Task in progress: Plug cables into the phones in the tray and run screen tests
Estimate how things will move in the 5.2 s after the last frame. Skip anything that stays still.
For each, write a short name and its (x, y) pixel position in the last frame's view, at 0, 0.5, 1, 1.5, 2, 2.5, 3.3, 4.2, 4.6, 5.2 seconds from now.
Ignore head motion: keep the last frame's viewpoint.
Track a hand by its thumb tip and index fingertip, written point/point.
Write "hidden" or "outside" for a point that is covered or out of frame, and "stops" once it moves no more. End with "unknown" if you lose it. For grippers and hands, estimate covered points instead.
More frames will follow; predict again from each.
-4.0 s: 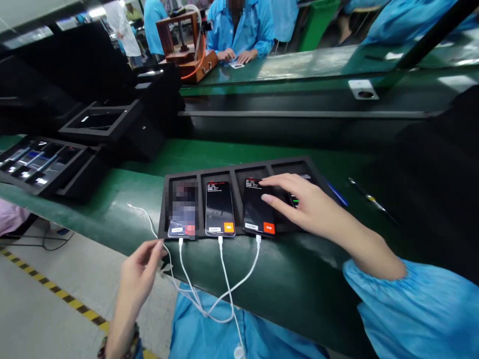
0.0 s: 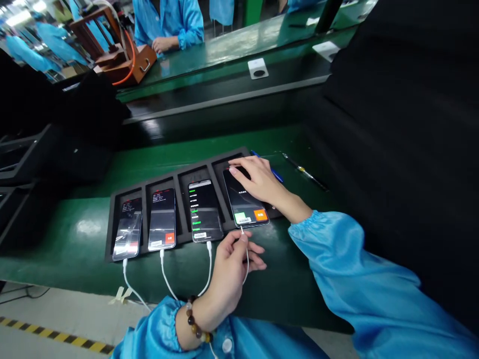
left hand: (253, 233)/(252, 236) (256, 235)/(255, 238) (256, 230)/(251, 236) (251, 229)/(260, 234) (251, 241)/(263, 247) (247, 240)/(260, 248) stops
right hand: (231, 170)/(228, 165) (231, 169)/(228, 167) (234, 165)/(233, 173) (250, 163)/(240, 162) (256, 164)/(247, 166) (251, 193)/(249, 178) (251, 210)/(247, 179) (253, 203)/(249, 179) (249, 213)/(248, 180) (252, 197)/(248, 178)

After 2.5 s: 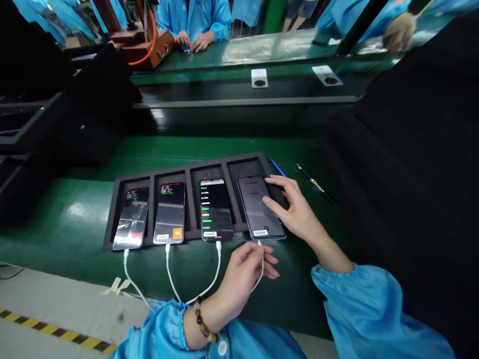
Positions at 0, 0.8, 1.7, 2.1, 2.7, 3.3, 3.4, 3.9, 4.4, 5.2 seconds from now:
right hand: (266, 197)/(265, 182) (266, 213)/(265, 182) (269, 207)/(266, 183) (264, 216)/(265, 183) (269, 201)/(266, 181) (266, 203)/(266, 182) (266, 203)/(266, 183) (266, 203)/(256, 196) (267, 203)/(257, 196) (270, 196)/(264, 187)

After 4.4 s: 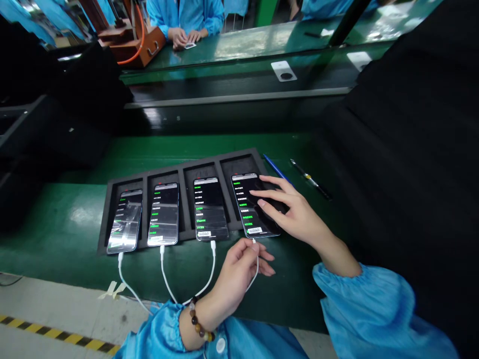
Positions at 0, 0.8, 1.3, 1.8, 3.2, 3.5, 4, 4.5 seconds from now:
right hand: (260, 201)/(250, 194) (263, 194)/(257, 185) stops

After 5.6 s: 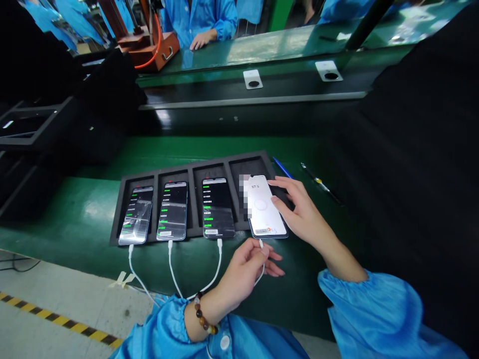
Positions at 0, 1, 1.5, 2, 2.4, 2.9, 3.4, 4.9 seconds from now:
right hand: (273, 197)/(267, 185) (273, 195)/(267, 184) (261, 166)/(247, 168) (264, 169)/(254, 169) (264, 195)/(264, 175) (270, 204)/(270, 179) (276, 219)/(273, 182) (273, 195)/(268, 183)

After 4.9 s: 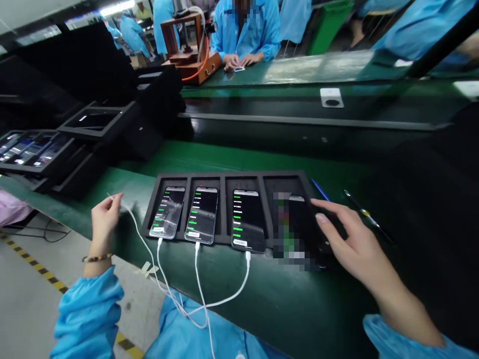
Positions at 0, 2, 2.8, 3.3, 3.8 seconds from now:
white charging cable: hidden (147, 291) (187, 318) (148, 311) (115, 339)
white charging cable: (165, 279) (172, 303) (194, 310) (151, 310) (116, 331)
long white cable: (202, 297) (202, 297) (207, 321) (183, 317) (149, 331)
white charging cable: (231, 297) (217, 314) (233, 315) (182, 301) (154, 316)
right hand: (317, 217)/(309, 204) (227, 257)/(230, 278) (221, 264)/(218, 275) (142, 279)/(162, 287) (119, 292)/(130, 297)

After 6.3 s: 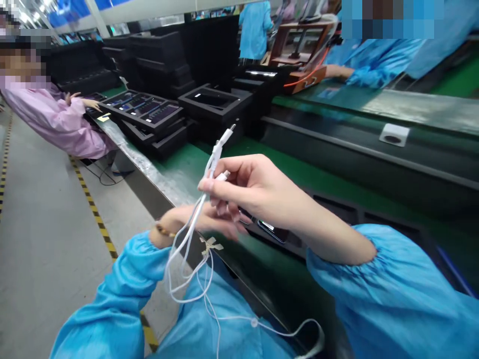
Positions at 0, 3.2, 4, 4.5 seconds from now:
white charging cable: (180, 244) (186, 205) stops
white charging cable: (185, 244) (189, 206) stops
long white cable: (207, 294) hidden hidden (296, 317)
white charging cable: (189, 244) (189, 209) stops
right hand: (188, 197)/(208, 196) (334, 239)/(328, 210) (343, 226)/(330, 212) (333, 238)/(328, 211)

